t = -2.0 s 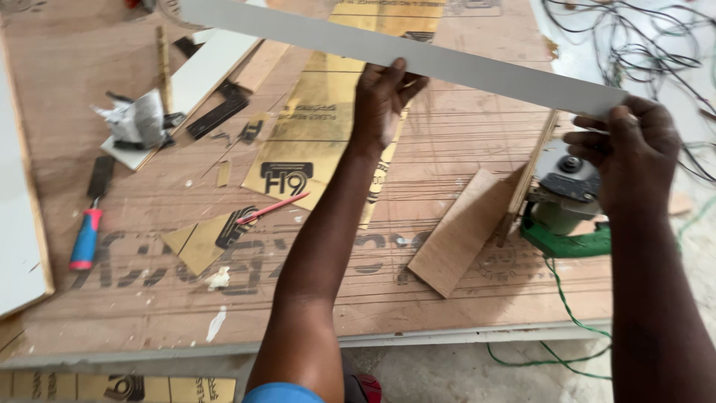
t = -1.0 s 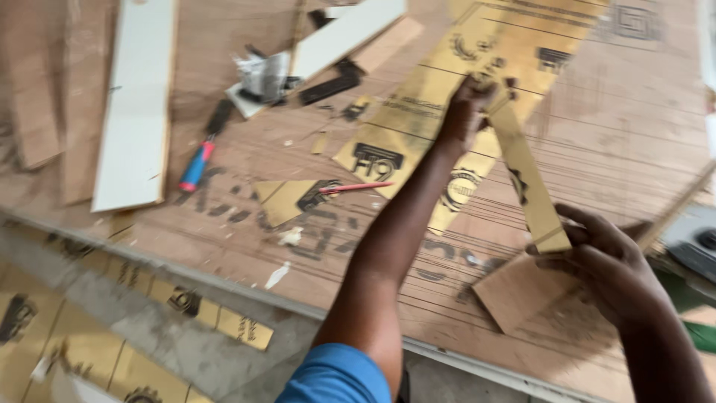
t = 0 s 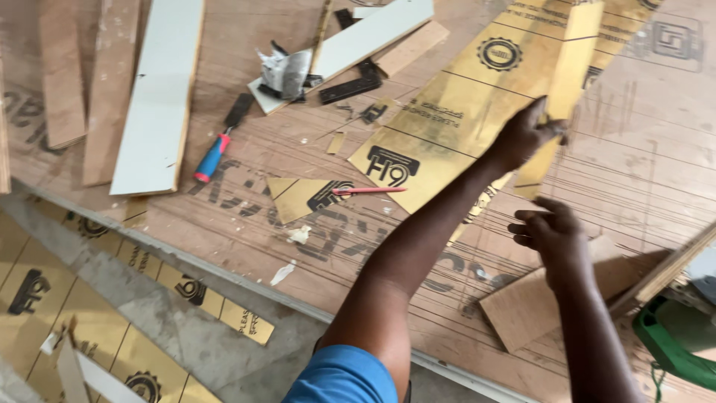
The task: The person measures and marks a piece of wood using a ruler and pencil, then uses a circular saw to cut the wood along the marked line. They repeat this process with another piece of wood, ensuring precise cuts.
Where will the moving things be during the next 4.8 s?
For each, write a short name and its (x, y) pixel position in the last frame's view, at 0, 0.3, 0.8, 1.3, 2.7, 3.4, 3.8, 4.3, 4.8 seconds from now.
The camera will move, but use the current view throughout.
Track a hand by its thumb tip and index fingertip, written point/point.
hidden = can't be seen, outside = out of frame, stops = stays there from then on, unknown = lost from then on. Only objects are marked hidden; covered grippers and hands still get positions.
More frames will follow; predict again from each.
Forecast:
narrow gold-and-white laminate strip: (568, 81) (518, 84) (368, 43) (259, 46) stops
wide gold printed laminate sheet: (481, 95) (481, 95) (481, 95) (481, 95) (560, 127) (570, 152) (551, 134) (545, 143) (545, 143)
short rectangular plywood offcut: (537, 300) (537, 300) (537, 300) (537, 300) (537, 300) (590, 314) (533, 231) (391, 135) (398, 148)
left hand: (566, 124)/(563, 103) (514, 130)/(502, 122) (355, 51)/(336, 26) (140, 199)/(96, 238) (455, 154)/(444, 139) (454, 193)/(454, 172) (444, 203)/(446, 184) (171, 186)/(124, 197) (205, 180)/(159, 191)
right hand: (528, 216)/(536, 198) (494, 266)/(501, 241) (489, 270)/(499, 240) (490, 274)/(497, 245) (511, 268)/(515, 266) (520, 335)/(572, 334) (501, 289)/(530, 268) (378, 206)/(390, 182) (414, 234)/(423, 220)

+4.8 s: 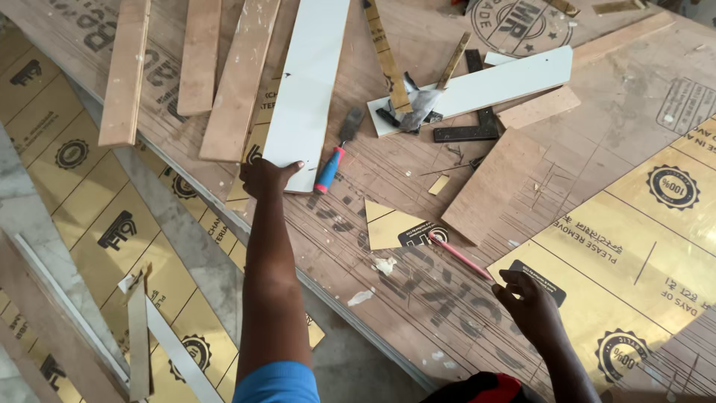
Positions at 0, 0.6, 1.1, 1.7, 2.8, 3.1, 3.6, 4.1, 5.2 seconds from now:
long plywood board with one white face: (311, 73) (328, 127) (414, 257) hidden outside outside outside outside outside
left hand: (301, 170)/(257, 167) (281, 233)/(298, 226) (378, 233)/(404, 234) (550, 311)/(540, 282) (605, 282)/(578, 285) (597, 293)/(584, 272) (551, 332)/(569, 300) (563, 334)/(576, 302) (552, 332)/(556, 306)
right hand: (498, 290)/(508, 277) (408, 210)/(373, 220) (433, 268)/(441, 256) outside (620, 351)/(608, 360) (595, 371)/(592, 390) (591, 401)/(592, 398) outside (556, 400)/outside

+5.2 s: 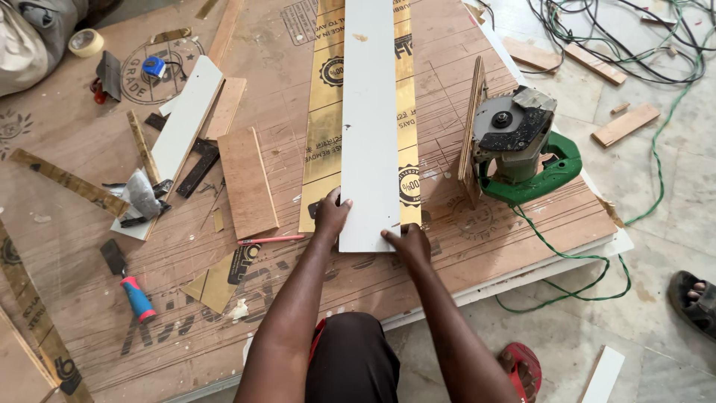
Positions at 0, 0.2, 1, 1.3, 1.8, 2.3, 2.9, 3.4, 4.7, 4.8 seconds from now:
long plywood board with one white face: (370, 112) (374, 101) (124, 76) outside outside (228, 102) (347, 95) (364, 113) (369, 119) (367, 119)
left hand: (349, 202)/(338, 186) (332, 199)/(335, 173) (134, 168)/(120, 159) outside outside (273, 205)/(250, 177) (326, 76)/(315, 86) (352, 131)/(339, 140) (346, 161)/(332, 137) (345, 160)/(331, 137)
right hand: (383, 232)/(399, 234) (390, 214)/(398, 221) (280, 167)/(291, 104) (215, 160)/(203, 61) (37, 123)/(57, 84) outside (383, 186)/(399, 201) (384, 203)/(393, 220) (365, 251)/(396, 200) (364, 256)/(394, 201)

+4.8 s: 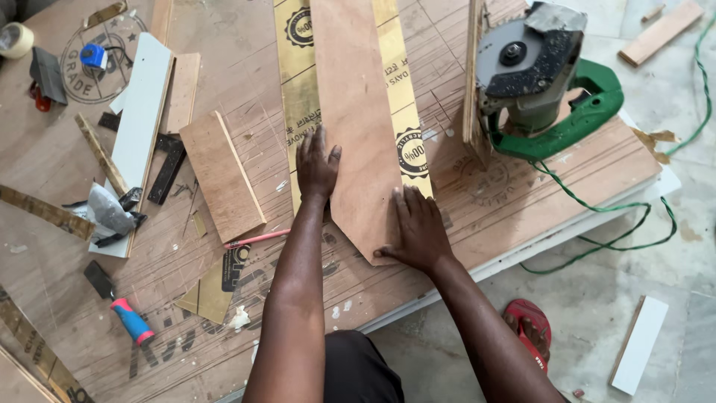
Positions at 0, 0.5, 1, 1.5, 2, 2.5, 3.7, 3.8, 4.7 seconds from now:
long plywood board with one white face: (354, 98) (359, 107) (355, 123) (359, 117) (360, 114) (358, 110) (360, 121) (362, 119) (361, 110)
left hand: (339, 148)/(320, 125) (341, 150)/(323, 126) (338, 172)/(321, 145) (340, 176)/(325, 148) (338, 172)/(325, 146) (337, 171)/(325, 145) (341, 174)/(327, 146) stops
right hand: (374, 255)/(398, 189) (379, 272)/(395, 209) (373, 268)/(397, 211) (378, 268)/(404, 215) (379, 265)/(404, 211) (378, 264)/(403, 211) (381, 262)/(409, 219) stops

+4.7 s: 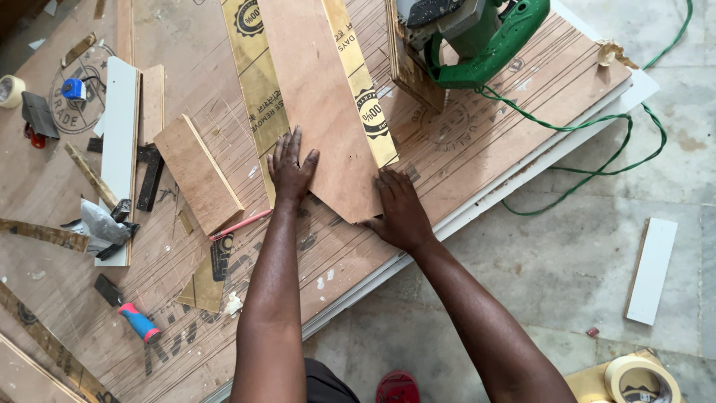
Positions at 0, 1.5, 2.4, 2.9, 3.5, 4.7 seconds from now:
left hand: (318, 153)/(297, 129) (317, 152)/(298, 129) (320, 155)/(299, 131) (331, 150)/(301, 126) (345, 152)/(329, 88) (350, 154)/(334, 92)
right hand: (363, 225)/(379, 177) (361, 225)/(377, 177) (364, 225)/(379, 178) (365, 227)/(381, 179) (365, 227)/(379, 180) (378, 223)/(381, 183)

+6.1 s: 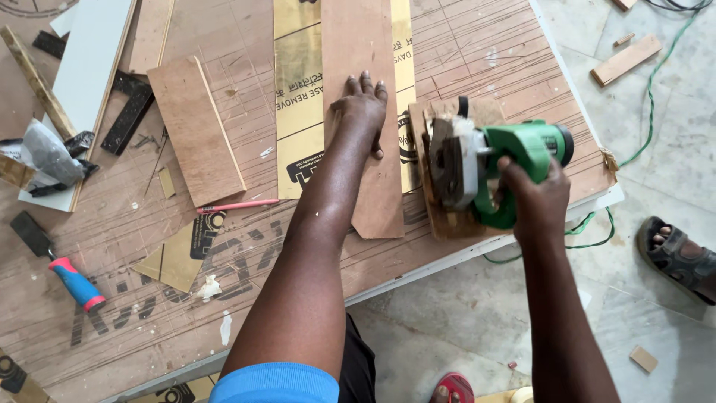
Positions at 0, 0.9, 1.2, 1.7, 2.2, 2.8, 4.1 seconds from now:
green circular saw: (492, 166) (465, 210) (465, 214) (468, 211) (468, 210) (463, 217) (463, 208)
left hand: (375, 155)/(380, 78) (376, 158)/(382, 83) (379, 142)/(383, 78) (386, 131)/(386, 83) (387, 137)/(385, 83) (382, 135)/(382, 83) (380, 173)/(379, 93)
right hand: (505, 163)/(512, 155) (470, 238)/(468, 227) (469, 240)/(466, 231) (472, 228)/(474, 222) (477, 233)/(472, 223) (470, 245)/(467, 238) (467, 234)/(463, 237)

